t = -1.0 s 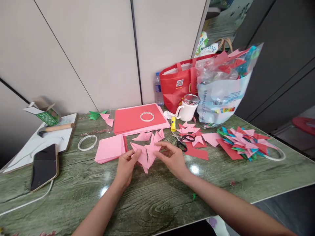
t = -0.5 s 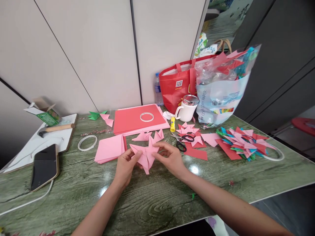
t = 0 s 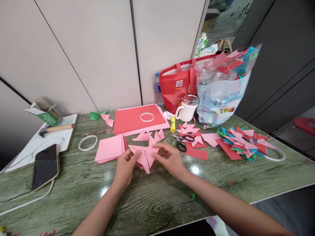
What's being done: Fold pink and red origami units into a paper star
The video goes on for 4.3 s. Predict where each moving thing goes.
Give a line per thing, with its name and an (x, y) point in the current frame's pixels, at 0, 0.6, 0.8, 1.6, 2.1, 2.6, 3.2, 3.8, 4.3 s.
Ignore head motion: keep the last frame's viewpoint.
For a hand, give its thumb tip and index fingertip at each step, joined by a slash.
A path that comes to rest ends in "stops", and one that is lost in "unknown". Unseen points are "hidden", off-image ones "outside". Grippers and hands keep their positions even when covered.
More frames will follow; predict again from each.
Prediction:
pink origami star section: (151, 153) (150, 155) (152, 156) (152, 157) (153, 157) (153, 157) (154, 160) stops
left hand: (143, 152)/(143, 150) (144, 153)/(144, 148) (145, 154)/(144, 150) (145, 153)/(146, 152) (144, 153)/(146, 151) (144, 153)/(145, 153) (142, 150)/(144, 157) (146, 153)/(150, 158) (143, 151)/(150, 157)

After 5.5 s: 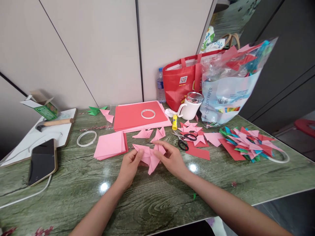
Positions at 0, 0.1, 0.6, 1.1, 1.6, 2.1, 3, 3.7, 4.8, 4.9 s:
right hand: (154, 152)/(152, 144) (155, 151)/(154, 138) (155, 151)/(155, 151) (154, 152)/(155, 149) (156, 150)/(157, 148) (155, 152)/(156, 150) (157, 151)/(158, 149) (155, 152)/(157, 150) (153, 154)/(152, 142) (153, 155)/(152, 146)

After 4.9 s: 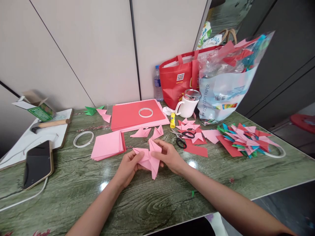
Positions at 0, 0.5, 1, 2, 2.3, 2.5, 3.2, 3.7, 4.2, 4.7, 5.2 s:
pink folded origami unit: (143, 157) (142, 158) (143, 159) (142, 154) (141, 154) (141, 154) (140, 154) (140, 152) stops
left hand: (147, 153)/(149, 153) (146, 154)/(146, 155) (148, 155)/(149, 157) (147, 154)/(147, 152) (145, 152)/(145, 152) (144, 151)/(145, 151) (142, 150)/(143, 151) (140, 149)/(141, 149) (138, 148)/(140, 151) (143, 151)/(138, 144) (143, 150)/(142, 147)
right hand: (150, 154)/(149, 145) (150, 151)/(152, 153) (150, 152)/(152, 153) (151, 149)/(155, 150) (151, 151)/(154, 150) (151, 151)/(153, 151) (149, 153)/(152, 150) (152, 149)/(153, 145) stops

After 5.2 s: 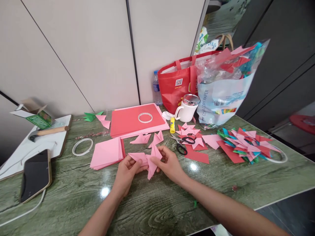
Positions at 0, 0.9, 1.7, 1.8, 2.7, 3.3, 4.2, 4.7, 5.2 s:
pink folded origami unit: (139, 159) (140, 160) (138, 162) (138, 163) (139, 164) (139, 164) (137, 167) (137, 166) (139, 163)
pink origami star section: (154, 161) (152, 162) (151, 164) (151, 164) (150, 164) (152, 164) (153, 170) (153, 167) (153, 165)
left hand: (144, 160)/(143, 156) (143, 159)/(141, 154) (146, 161)/(147, 160) (146, 161)/(146, 161) (147, 161)/(150, 163) (146, 163)/(146, 165) (147, 166)/(147, 165) (147, 166)/(146, 165) (145, 160)/(148, 166)
right hand: (151, 158)/(153, 154) (148, 158)/(151, 151) (147, 163)/(149, 159) (146, 163)/(149, 161) (146, 163)/(150, 164) (148, 163)/(152, 166) (154, 170)/(147, 167) (150, 170)/(148, 166) (147, 168)/(152, 165)

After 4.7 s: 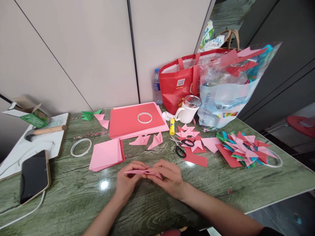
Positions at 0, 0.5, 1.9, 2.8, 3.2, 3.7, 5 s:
pink folded origami unit: (137, 172) (139, 168) (142, 168) (143, 167) (141, 172) (141, 175) (140, 172)
left hand: (147, 171)/(146, 171) (145, 166)/(148, 171) (141, 169)/(142, 170) (142, 167)/(141, 169) (140, 167)/(141, 168) (143, 168)/(142, 174) (147, 170)/(147, 170)
right hand: (150, 176)/(148, 173) (147, 174)/(151, 170) (150, 169)/(152, 171) (151, 167)/(157, 172) (148, 172)/(155, 176) (148, 175)/(152, 175) (146, 174)/(149, 173)

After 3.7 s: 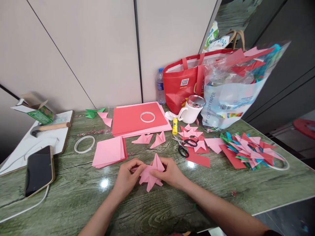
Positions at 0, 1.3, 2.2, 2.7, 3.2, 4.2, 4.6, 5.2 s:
pink folded origami unit: (144, 172) (142, 169) (146, 178) (144, 179) (142, 177) (145, 168) stops
pink origami star section: (155, 172) (154, 170) (154, 172) (152, 171) (151, 168) (152, 162) stops
left hand: (146, 165)/(145, 171) (150, 167)/(149, 168) (152, 170)/(150, 174) (152, 169)/(152, 175) (149, 166)/(147, 171) (147, 161)/(152, 170) (149, 165)/(152, 169) (150, 166)/(154, 169)
right hand: (151, 172)/(155, 172) (149, 171)/(152, 170) (150, 173)/(152, 164) (149, 173)/(153, 164) (151, 169)/(153, 162) (153, 165)/(152, 159) (154, 164)/(154, 158) (154, 163)/(154, 161)

